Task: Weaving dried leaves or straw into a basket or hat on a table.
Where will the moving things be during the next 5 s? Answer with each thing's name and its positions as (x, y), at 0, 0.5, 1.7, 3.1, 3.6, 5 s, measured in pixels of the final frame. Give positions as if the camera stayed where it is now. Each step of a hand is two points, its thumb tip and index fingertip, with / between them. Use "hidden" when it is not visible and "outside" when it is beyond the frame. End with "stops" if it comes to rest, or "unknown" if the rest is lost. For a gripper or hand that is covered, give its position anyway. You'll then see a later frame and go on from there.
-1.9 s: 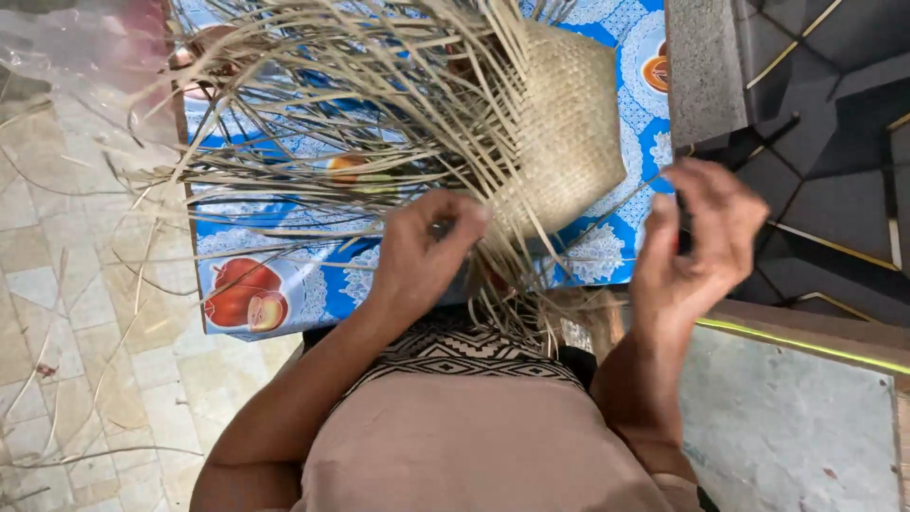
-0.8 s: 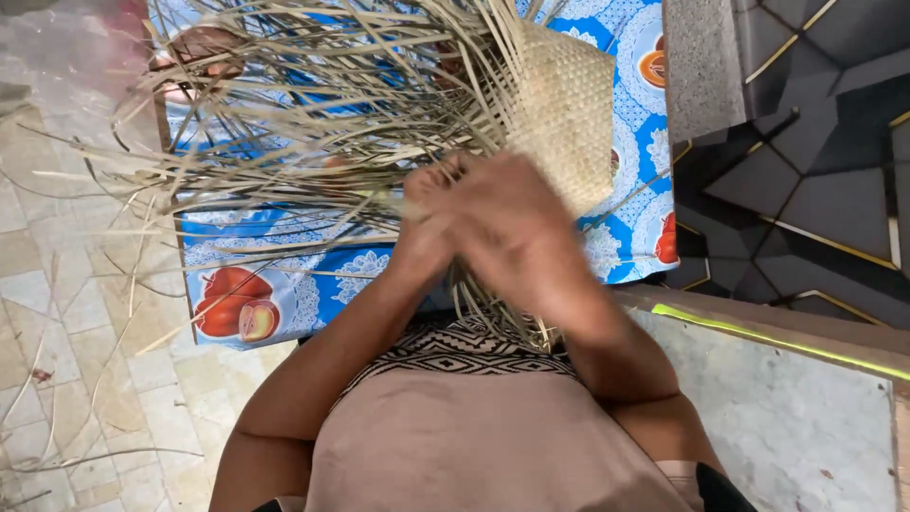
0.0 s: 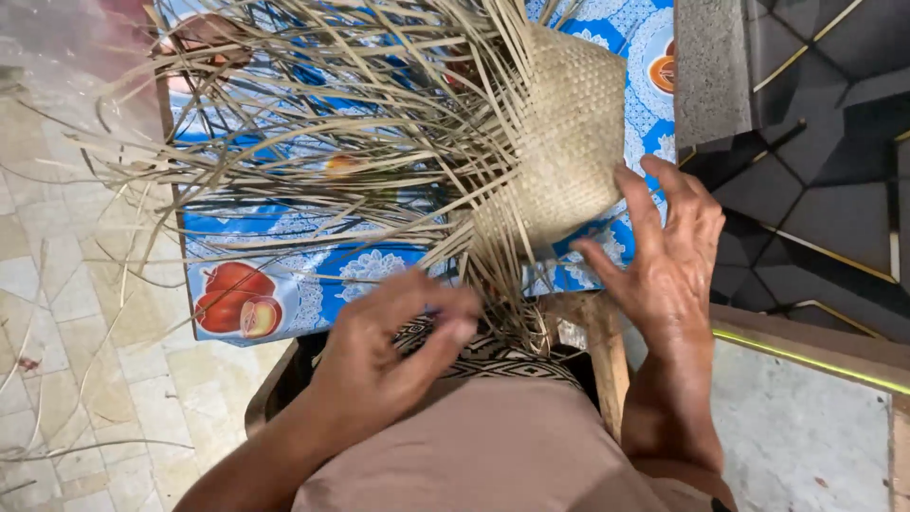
left hand: (464, 322)/(475, 311) (457, 202)/(458, 212) (464, 210)/(467, 211) (476, 192)/(484, 191) (474, 187)/(467, 173) (487, 188)/(489, 208)
right hand: (573, 238)/(615, 178) (518, 233)/(505, 196) (462, 202)/(456, 184) (490, 217)/(460, 210) (483, 203)/(462, 200) (462, 152)/(437, 142)

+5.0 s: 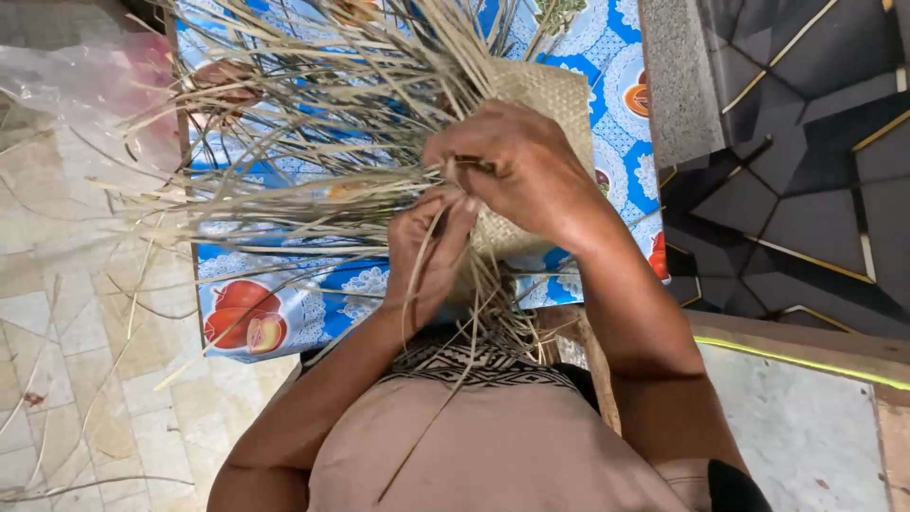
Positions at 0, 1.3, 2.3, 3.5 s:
partly woven straw basket: (526, 159) (519, 165) (515, 167) (503, 159)
left hand: (476, 199)/(479, 218) (471, 196)/(463, 190) (472, 206)/(474, 208) (466, 170)/(458, 191)
right hand: (451, 166)/(427, 157) (466, 181)/(466, 175) (456, 151)/(441, 150) (506, 280)/(515, 263)

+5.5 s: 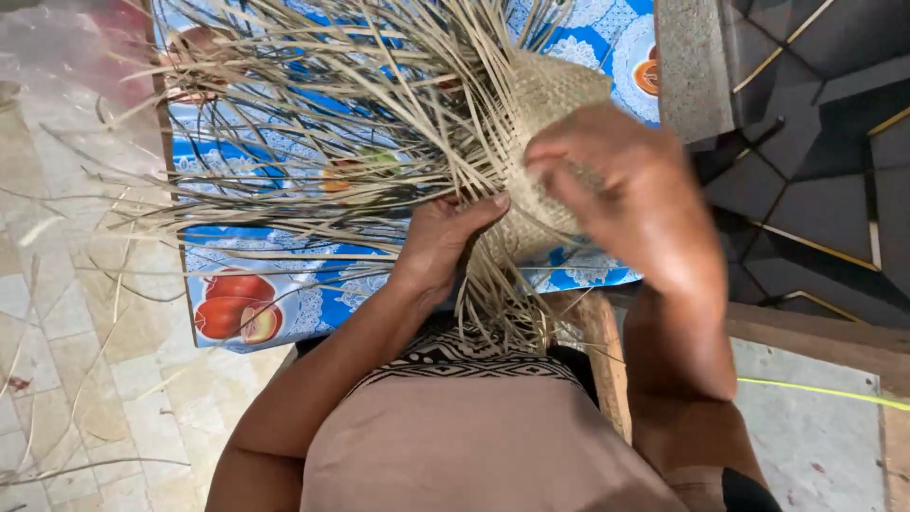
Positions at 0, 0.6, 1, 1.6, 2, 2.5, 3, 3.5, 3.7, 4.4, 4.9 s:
partly woven straw basket: (543, 154) (538, 151) (548, 151) (538, 158) (540, 166) (532, 162) (515, 150) (518, 142) (515, 148) (512, 147) (520, 147)
left hand: (509, 202)/(499, 201) (497, 194)/(487, 185) (491, 184)/(473, 192) (414, 152)/(441, 178) (415, 343)/(428, 299) (448, 226)/(449, 240) (439, 210)/(442, 228) (435, 163)/(440, 181) (447, 192)/(449, 207) (434, 200)/(450, 203) (447, 199)/(454, 192)
right hand: (555, 149)/(538, 155) (489, 193)/(492, 176) (328, 309)/(327, 313) (554, 205)/(556, 178) (542, 261)/(543, 204) (518, 263)/(526, 210) (462, 223)/(440, 203) (544, 66)/(534, 42) (464, 212)/(444, 176) (436, 174)/(436, 179) (437, 177)/(436, 188)

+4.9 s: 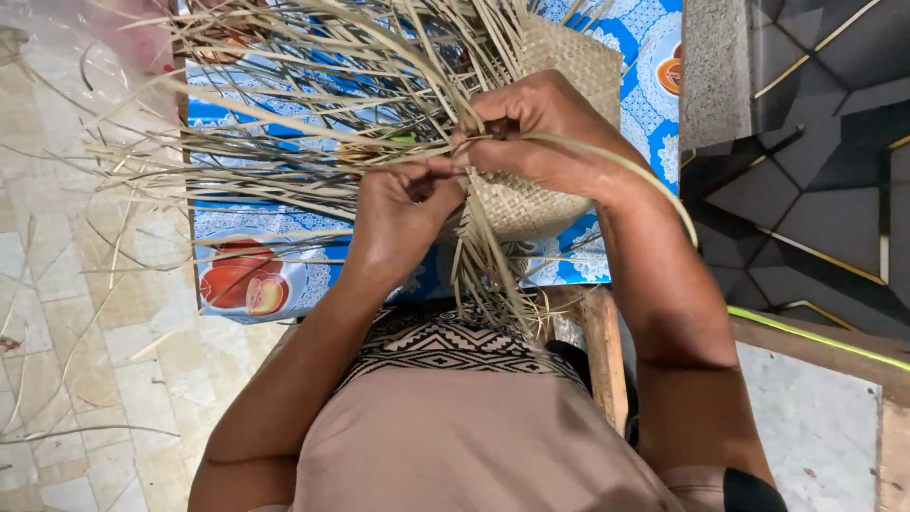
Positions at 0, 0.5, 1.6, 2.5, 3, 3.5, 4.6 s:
left hand: (463, 180)/(471, 174) (461, 181)/(468, 177) (478, 171)/(478, 184) (483, 176)/(486, 176) (482, 165)/(483, 163) (471, 168)/(474, 185) (490, 168)/(490, 178)
right hand: (458, 155)/(456, 166) (468, 157)/(468, 168) (450, 112)/(442, 119) (498, 150)/(480, 174) (465, 135)/(470, 113) (490, 163)/(479, 176) (492, 131)/(481, 147)

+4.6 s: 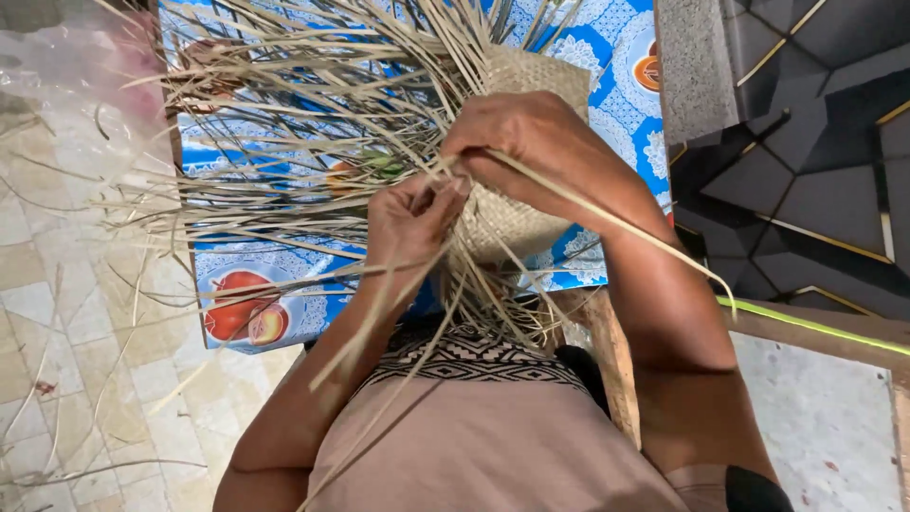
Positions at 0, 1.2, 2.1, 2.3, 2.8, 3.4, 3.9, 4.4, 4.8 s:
partly woven straw basket: (522, 149) (515, 152) (520, 151) (520, 147) (516, 148) (532, 146) (573, 86) (514, 123) (509, 118)
left hand: (467, 186)/(469, 195) (472, 187)/(466, 181) (467, 178)/(465, 193) (461, 169)/(462, 166) (313, 37)/(325, 66) (468, 215)/(471, 235) (559, 173)/(553, 121) (476, 223)/(480, 200) (441, 187)/(439, 191)
right hand: (461, 153)/(451, 169) (447, 104)/(481, 125) (474, 283)/(469, 174) (421, 269)/(424, 235) (687, 314)/(683, 313) (657, 150)/(626, 122) (641, 113)/(580, 88) (577, 151)/(604, 70) (509, 109)/(520, 46)

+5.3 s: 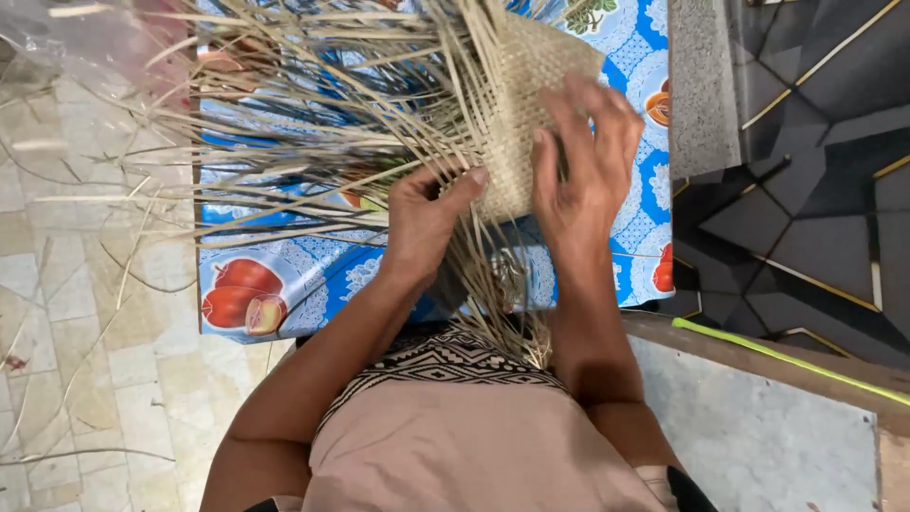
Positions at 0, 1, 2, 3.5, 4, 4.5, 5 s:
partly woven straw basket: (529, 117) (524, 118) (524, 149) (540, 145) (542, 141) stops
left hand: (487, 173)/(484, 163) (477, 155)/(462, 143) (450, 166)/(463, 167) (456, 213)/(460, 209) (456, 215)/(465, 212) (474, 216)/(477, 203) (464, 198)/(468, 198)
right hand: (538, 130)/(538, 99) (285, 386)/(263, 391) unknown

